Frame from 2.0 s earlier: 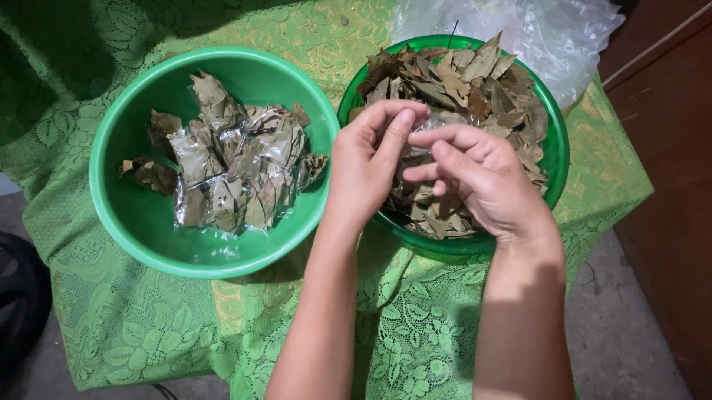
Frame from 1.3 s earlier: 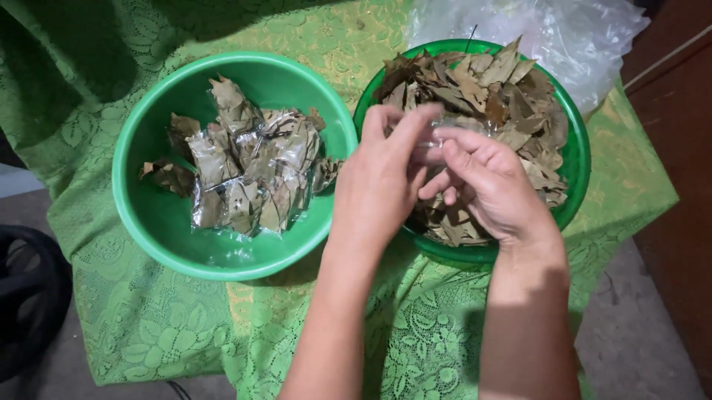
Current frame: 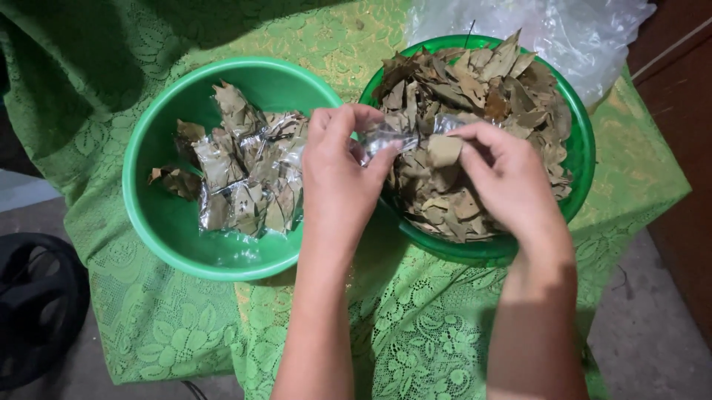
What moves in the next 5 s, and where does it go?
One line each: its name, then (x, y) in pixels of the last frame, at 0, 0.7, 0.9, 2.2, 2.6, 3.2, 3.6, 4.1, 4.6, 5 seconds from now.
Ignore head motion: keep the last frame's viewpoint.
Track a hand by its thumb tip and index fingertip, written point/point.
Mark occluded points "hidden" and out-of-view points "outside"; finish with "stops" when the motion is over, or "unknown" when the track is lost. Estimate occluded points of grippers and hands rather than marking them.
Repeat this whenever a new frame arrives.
small clear plastic bag: (384, 141) (392, 144) (396, 144) (424, 158) (394, 152) (404, 155) (401, 152) (397, 150) (411, 155) (416, 156)
small pale bay leaf piece: (444, 150) (462, 143) (466, 149) hidden hidden hidden hidden hidden hidden hidden
left hand: (396, 146)/(379, 124) (410, 155)/(391, 128) (410, 159)/(395, 129) (428, 170)/(431, 142) (409, 155)/(396, 135) (417, 160)/(403, 136) (413, 159)/(400, 134) (408, 158)/(395, 133) (400, 164)/(394, 138) (409, 163)/(407, 136)
right hand: (460, 158)/(443, 140) (489, 136)/(476, 132) (473, 145)/(479, 131) (423, 161)/(435, 135) (440, 174)/(445, 144) (428, 181)/(416, 147) (466, 148)/(460, 135) (450, 151)/(439, 135) (436, 153)/(433, 141) (431, 153)/(444, 131)

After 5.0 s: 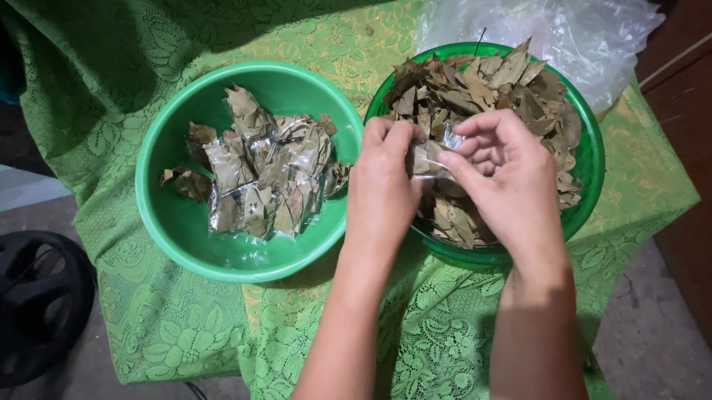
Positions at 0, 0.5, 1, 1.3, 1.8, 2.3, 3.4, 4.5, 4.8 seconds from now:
small clear plastic bag: (427, 159) (432, 162) (437, 165) (447, 162) (451, 169) (462, 155) (408, 128) (446, 154) (443, 146)
left hand: (419, 166)/(418, 139) (415, 167)/(417, 141) (419, 172)/(425, 145) (463, 183)/(452, 141) (451, 169)/(450, 127) (447, 153)/(447, 127) (399, 126)/(390, 100) (440, 151)/(438, 119) (437, 147)/(432, 121)
right hand: (442, 157)/(456, 136) (449, 178)/(468, 146) (466, 177)/(477, 149) (460, 170)/(456, 138) (461, 174)/(473, 150) (480, 142)/(495, 128) (503, 133)/(502, 116) (476, 147)/(495, 118) (505, 123)/(495, 118)

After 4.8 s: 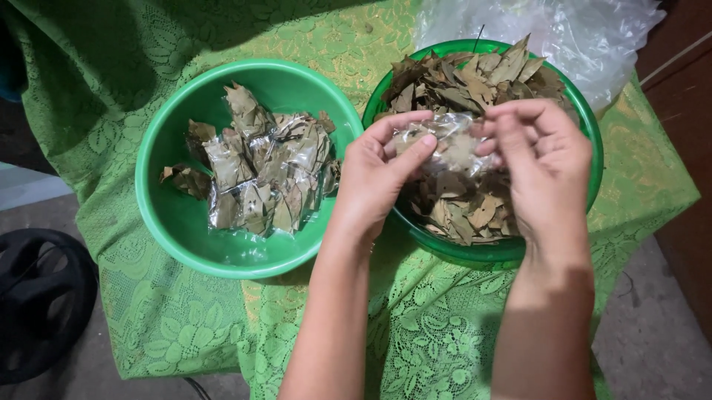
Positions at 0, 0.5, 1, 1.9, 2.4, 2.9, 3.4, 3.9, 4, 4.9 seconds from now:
small clear plastic bag: (441, 142) (439, 138) (404, 117) (403, 117) (412, 123) (423, 132) (430, 132) (434, 139) (435, 139) (393, 117)
small tan bay leaf piece: hidden hidden hidden hidden hidden (486, 119) (475, 124) (453, 136) (452, 137) hidden
left hand: (434, 142)/(430, 116) (435, 143)/(430, 113) (404, 121)/(395, 94) (404, 122)/(394, 96) (415, 132)/(409, 103) (425, 137)/(421, 105) (427, 139)/(423, 107) (430, 141)/(426, 109) (432, 141)/(429, 109) (402, 122)/(390, 94)
right hand: (502, 119)/(493, 113) (478, 140)/(485, 116) (473, 135)/(470, 111) (500, 125)/(509, 109) (497, 132)/(486, 110) (492, 145)/(513, 129) (491, 146)/(497, 129) (475, 148)/(476, 131) (477, 145)/(475, 129) (478, 135)/(472, 122)

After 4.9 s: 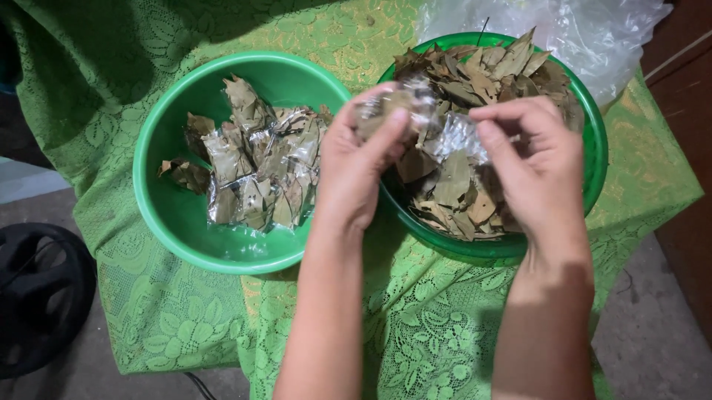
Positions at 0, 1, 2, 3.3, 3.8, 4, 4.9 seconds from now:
small clear plastic bag: (395, 111) (387, 109) (432, 121) stops
broad tan bay leaf piece: hidden (503, 110) (503, 107) (471, 120) (505, 101) (507, 101) (472, 124)
left hand: (404, 116)/(392, 87) (394, 113)/(374, 83) (447, 135)/(436, 91) (433, 125)/(427, 95) stops
right hand: (482, 130)/(476, 116) (541, 105)/(537, 111) (540, 111)/(570, 106) (497, 121)/(536, 104) (535, 100)/(589, 99) (539, 98)/(594, 102) (501, 127)/(543, 106)

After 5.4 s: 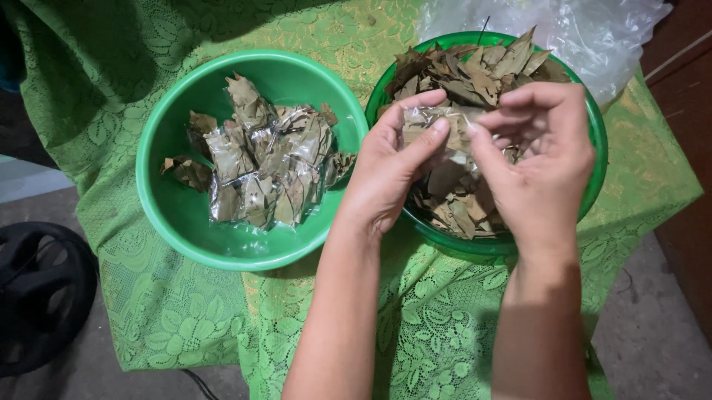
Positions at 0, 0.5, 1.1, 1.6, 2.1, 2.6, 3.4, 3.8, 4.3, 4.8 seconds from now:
small clear plastic bag: (438, 131) (394, 108) (406, 110) (418, 112) (416, 112) (417, 114) (419, 115) (437, 122) stops
broad tan bay leaf piece: (456, 130) (411, 110) (422, 111) hidden hidden hidden hidden hidden hidden hidden
broad olive bay leaf piece: hidden hidden hidden (509, 106) (502, 104) (491, 106) (478, 114) (473, 116) (474, 114) (466, 111)
left hand: (450, 128)/(443, 97) (397, 109)/(389, 84) (407, 111)/(397, 85) (419, 115)/(410, 88) (418, 111)/(409, 87) (421, 112)/(412, 86) (421, 112)/(413, 87) (440, 123)/(435, 96) (435, 121)/(427, 95) (435, 122)/(423, 92)
right hand: (477, 128)/(510, 101) (477, 141)/(474, 124) (491, 136)/(491, 124) (527, 98)/(558, 102) (519, 103)/(547, 104) (508, 104)/(533, 106) (490, 114)/(510, 114) (495, 112)/(504, 113) (495, 122)/(509, 101) (483, 115)/(495, 105)

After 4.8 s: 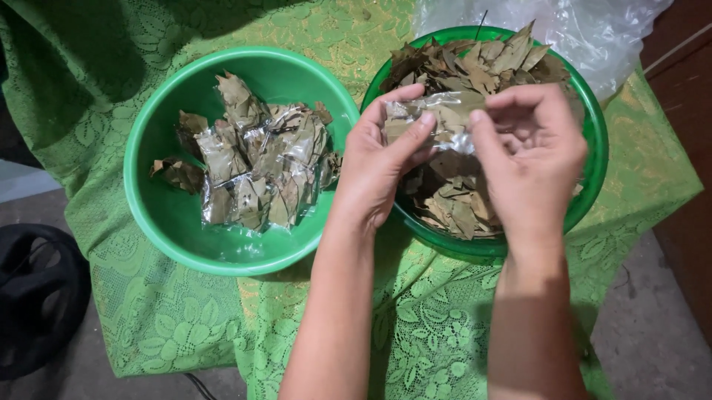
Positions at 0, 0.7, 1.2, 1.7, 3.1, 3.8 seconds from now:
small clear plastic bag: (429, 120) (428, 114) (407, 102) (420, 114) (436, 132) (440, 138)
broad olive bay leaf piece: (464, 110) (469, 104) (442, 89) (456, 100) hidden hidden
dark brown bay leaf: hidden hidden hidden (514, 113) (475, 126) hidden
left hand: (432, 121)/(419, 90) (424, 120)/(411, 86) (406, 109)/(390, 82) (419, 116)/(406, 88) (436, 135)/(428, 99) (446, 143)/(440, 107)
right hand: (481, 114)/(494, 104) (492, 109)/(511, 100) (423, 185)/(428, 158) (515, 126)/(510, 102) (492, 134)/(509, 105) (468, 135)/(509, 103)

